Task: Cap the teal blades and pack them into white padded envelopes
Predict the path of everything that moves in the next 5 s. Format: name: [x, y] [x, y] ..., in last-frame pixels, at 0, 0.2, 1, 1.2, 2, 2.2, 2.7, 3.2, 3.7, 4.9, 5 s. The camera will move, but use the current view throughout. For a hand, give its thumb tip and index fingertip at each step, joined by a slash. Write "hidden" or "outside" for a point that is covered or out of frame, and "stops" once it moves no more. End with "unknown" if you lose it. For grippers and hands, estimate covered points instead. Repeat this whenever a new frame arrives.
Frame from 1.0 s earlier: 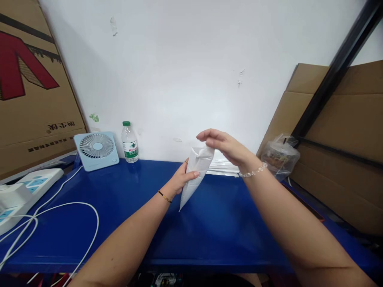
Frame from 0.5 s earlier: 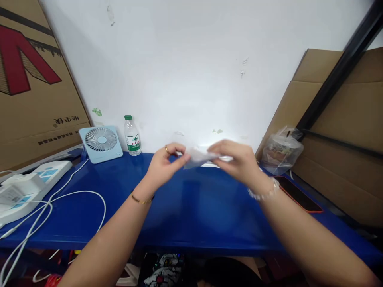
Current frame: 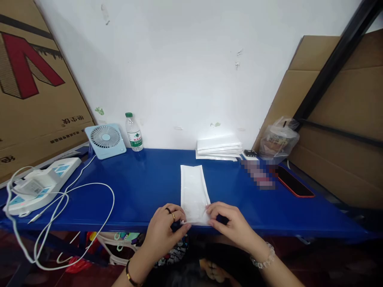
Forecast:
white padded envelope: [194, 194] [194, 194] [196, 194] [194, 193] [178, 146] [170, 148] [173, 151] stops
white padded envelope: hidden hidden hidden hidden hidden hidden [218, 138] [201, 142] [183, 155] [150, 115] [150, 127]
left hand: [188, 225]/[186, 224] [186, 217]/[185, 222] [187, 219]/[193, 216] [193, 224]/[191, 216] [170, 140]/[171, 144] [157, 142]/[156, 144] [161, 146]/[153, 145] [183, 146]/[199, 152] [173, 143]/[177, 143] [180, 117]/[172, 112] unknown
right hand: [210, 221]/[213, 223] [212, 214]/[213, 217] [207, 224]/[202, 221] [207, 220]/[202, 219] [228, 174]/[227, 163] [245, 177]/[246, 169] [240, 139]/[243, 142] [221, 150]/[220, 150] [213, 167]/[208, 165] [223, 154]/[224, 161] [224, 155]/[226, 162]

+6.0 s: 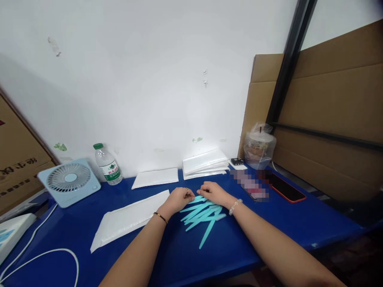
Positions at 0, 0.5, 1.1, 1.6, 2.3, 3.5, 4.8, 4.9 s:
left hand: [194, 199]/[193, 200] [187, 191]/[185, 190] [191, 196]/[190, 199] [189, 195]/[189, 190] [191, 192]/[191, 195] [194, 196]/[195, 198] [192, 197]/[193, 193] [194, 199]/[195, 193]
right hand: [199, 191]/[204, 198] [208, 187]/[207, 187] [208, 196]/[209, 195] [214, 193]/[214, 191] [211, 191]/[213, 191] [209, 194]/[210, 194] [213, 193]/[213, 192] [211, 201]/[212, 199]

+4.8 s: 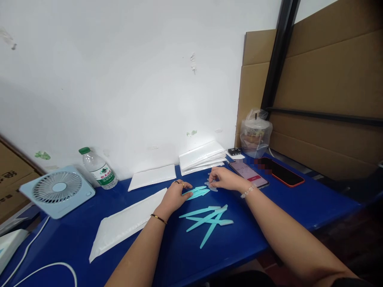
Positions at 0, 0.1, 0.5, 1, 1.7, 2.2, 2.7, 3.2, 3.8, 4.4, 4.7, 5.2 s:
teal blade: hidden hidden [197, 221] [197, 221] [197, 221] [197, 221] [197, 221] [197, 221] [188, 218] [188, 182] stops
teal blade: hidden hidden hidden hidden [199, 212] [199, 212] [193, 217] [191, 191] hidden hidden hidden hidden
clear blade cap: hidden hidden hidden hidden hidden hidden hidden hidden hidden [207, 173] [203, 173] [199, 177]
left hand: [191, 193]/[192, 189] [193, 195]/[194, 188] [197, 195]/[197, 192] [193, 194]/[194, 188] [199, 199]/[197, 203] [192, 192]/[192, 192] [194, 198]/[197, 188] [190, 189]/[192, 191] [194, 191]/[194, 188] [187, 181]/[187, 186] stops
right hand: [212, 187]/[212, 186] [211, 195]/[211, 193] [210, 199]/[209, 198] [213, 189]/[213, 187] [214, 196]/[212, 195] [217, 183]/[215, 184] [211, 211]/[210, 208] [212, 181]/[213, 183] [209, 217]/[209, 213] [208, 174]/[207, 173] [206, 172]/[205, 173] [201, 177]/[202, 177]

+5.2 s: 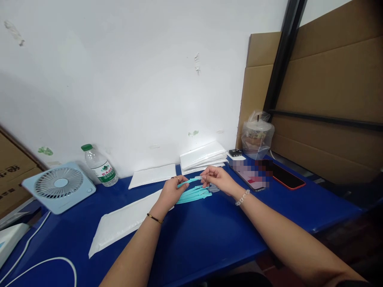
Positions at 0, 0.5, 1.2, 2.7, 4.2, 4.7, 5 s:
left hand: [189, 183]/[188, 183] [189, 184]/[188, 182] [187, 187]/[188, 182] [188, 187]/[187, 188] [186, 185]/[185, 190] [187, 185]/[187, 188] [183, 186]/[183, 189]
right hand: [202, 177]/[202, 177] [204, 175]/[205, 176] [216, 193]/[216, 191] [209, 184]/[207, 184] [207, 173]/[208, 176] [204, 176]/[204, 179] [206, 193]/[205, 190]

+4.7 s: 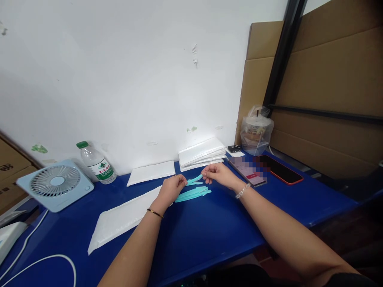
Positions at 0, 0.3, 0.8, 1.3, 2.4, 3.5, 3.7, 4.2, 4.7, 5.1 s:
left hand: [185, 181]/[185, 185] [181, 182]/[181, 185] [194, 195]/[192, 191] [194, 194]/[191, 192] [186, 184]/[186, 181] [187, 182]/[186, 185] [187, 182]/[186, 185] [190, 192]/[189, 189] [185, 184]/[183, 185] [186, 184]/[184, 185]
right hand: [202, 173]/[203, 175] [205, 189]/[203, 186] [213, 179]/[210, 177] [214, 178]/[214, 178] [211, 175]/[208, 175] [203, 169]/[206, 174] [200, 173]/[201, 177] [208, 175]/[206, 173] [207, 172]/[207, 175] [202, 176]/[202, 178]

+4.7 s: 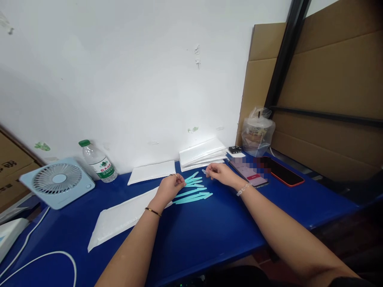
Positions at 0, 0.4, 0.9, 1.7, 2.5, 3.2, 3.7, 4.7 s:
left hand: [185, 184]/[183, 185] [186, 184]/[184, 185] [187, 187]/[185, 184] [187, 184]/[185, 186] [189, 192]/[189, 188] [185, 178]/[185, 182] stops
right hand: [207, 172]/[207, 175] [202, 177]/[202, 179] [218, 171]/[215, 171] [207, 175]/[207, 170] [214, 169]/[211, 167] [207, 168]/[207, 167] [206, 170]/[204, 167] [214, 168]/[211, 167]

